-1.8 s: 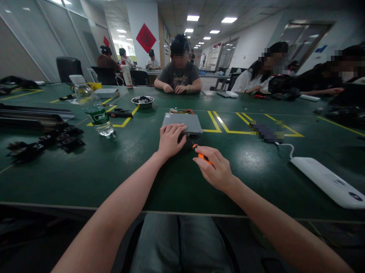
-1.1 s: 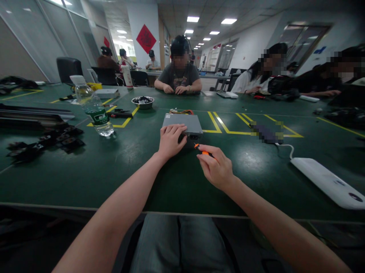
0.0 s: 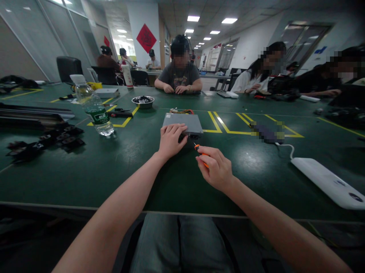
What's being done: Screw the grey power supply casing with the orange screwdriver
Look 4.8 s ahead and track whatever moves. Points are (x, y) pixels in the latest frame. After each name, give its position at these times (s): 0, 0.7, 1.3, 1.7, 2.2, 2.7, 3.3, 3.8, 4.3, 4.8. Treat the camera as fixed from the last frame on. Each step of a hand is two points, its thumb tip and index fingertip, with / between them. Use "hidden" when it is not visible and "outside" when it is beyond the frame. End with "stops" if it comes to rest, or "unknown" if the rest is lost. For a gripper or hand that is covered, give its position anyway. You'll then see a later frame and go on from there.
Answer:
orange and black screwdriver: (201, 152) (205, 151) (215, 151) (212, 151) stops
right hand: (198, 160)/(197, 160) (203, 161)/(202, 160) (214, 156)/(214, 154) (207, 157)/(210, 157) (206, 158)/(207, 157) (208, 158)/(205, 157) (206, 158)/(208, 157) (210, 156)/(210, 155) (212, 155)/(212, 153) (208, 156)/(209, 154)

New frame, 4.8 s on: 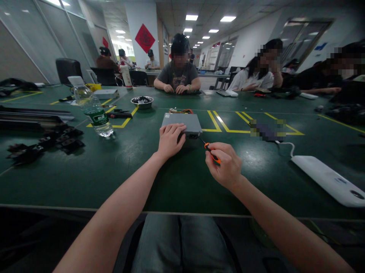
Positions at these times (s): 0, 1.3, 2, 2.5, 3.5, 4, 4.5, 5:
orange and black screwdriver: (210, 151) (200, 150) (200, 152) (200, 151) (200, 151) (200, 151) (199, 150) (203, 149)
right hand: (207, 155)/(208, 154) (199, 159)/(196, 158) (195, 162)/(192, 161) (196, 159)/(196, 159) (200, 159)/(195, 158) (200, 159)/(196, 155) (198, 159)/(197, 157) (202, 158)/(198, 155)

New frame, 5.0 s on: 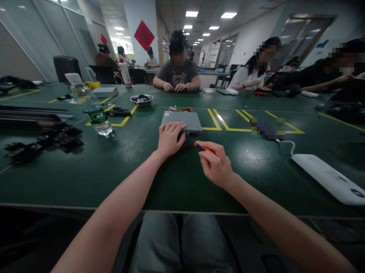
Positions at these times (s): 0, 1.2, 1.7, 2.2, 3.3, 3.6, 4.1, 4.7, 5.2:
orange and black screwdriver: (202, 148) (200, 150) (199, 150) (201, 151) (196, 149) (196, 150) (213, 153) (212, 150) (210, 149)
right hand: (202, 156)/(197, 154) (199, 158)/(198, 155) (197, 161)/(194, 159) (200, 158)/(198, 157) (194, 162)/(192, 161) (197, 162)/(192, 161) (212, 158)/(211, 155) (209, 155)/(211, 154) (204, 156)/(206, 154)

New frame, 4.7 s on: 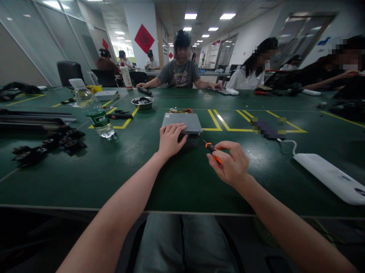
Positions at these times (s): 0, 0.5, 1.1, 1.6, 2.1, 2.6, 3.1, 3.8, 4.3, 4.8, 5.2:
right hand: (209, 155)/(212, 155) (205, 156)/(206, 155) (208, 154)/(209, 153) (207, 158)/(204, 158) (208, 160)/(203, 159) (206, 158)/(205, 157) (207, 159)/(209, 156) (208, 160)/(206, 158) (206, 161)/(206, 160) (209, 158)/(208, 155) (209, 159)/(212, 157)

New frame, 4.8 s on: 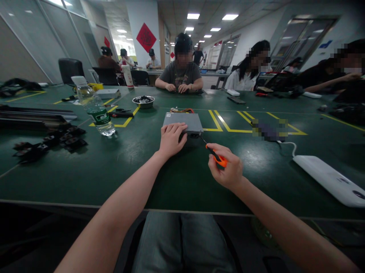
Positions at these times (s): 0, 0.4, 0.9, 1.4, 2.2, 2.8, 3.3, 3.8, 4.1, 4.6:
orange and black screwdriver: (213, 152) (213, 152) (215, 150) (214, 149) (214, 148) (213, 152) (210, 151) (205, 152) (203, 153) (202, 152)
right hand: (210, 157)/(209, 154) (209, 158)/(212, 157) (211, 156)/(215, 151) (212, 156)/(209, 154) (211, 156)/(211, 153) (209, 157)/(208, 156) (208, 160)/(205, 159) (204, 162)/(201, 162) (201, 162)/(197, 163) (200, 162)/(196, 163)

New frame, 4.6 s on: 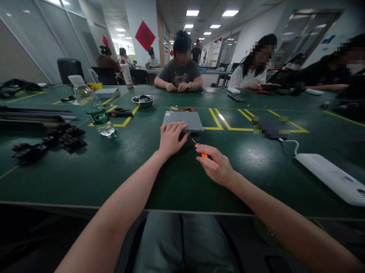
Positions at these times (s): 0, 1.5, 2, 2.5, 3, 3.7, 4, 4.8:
right hand: (200, 161)/(196, 162) (194, 166)/(194, 166) (197, 163)/(194, 163) (200, 161)/(195, 161) (196, 162)/(194, 161) (196, 161)/(197, 160) (202, 158)/(200, 156) (198, 160)/(192, 158)

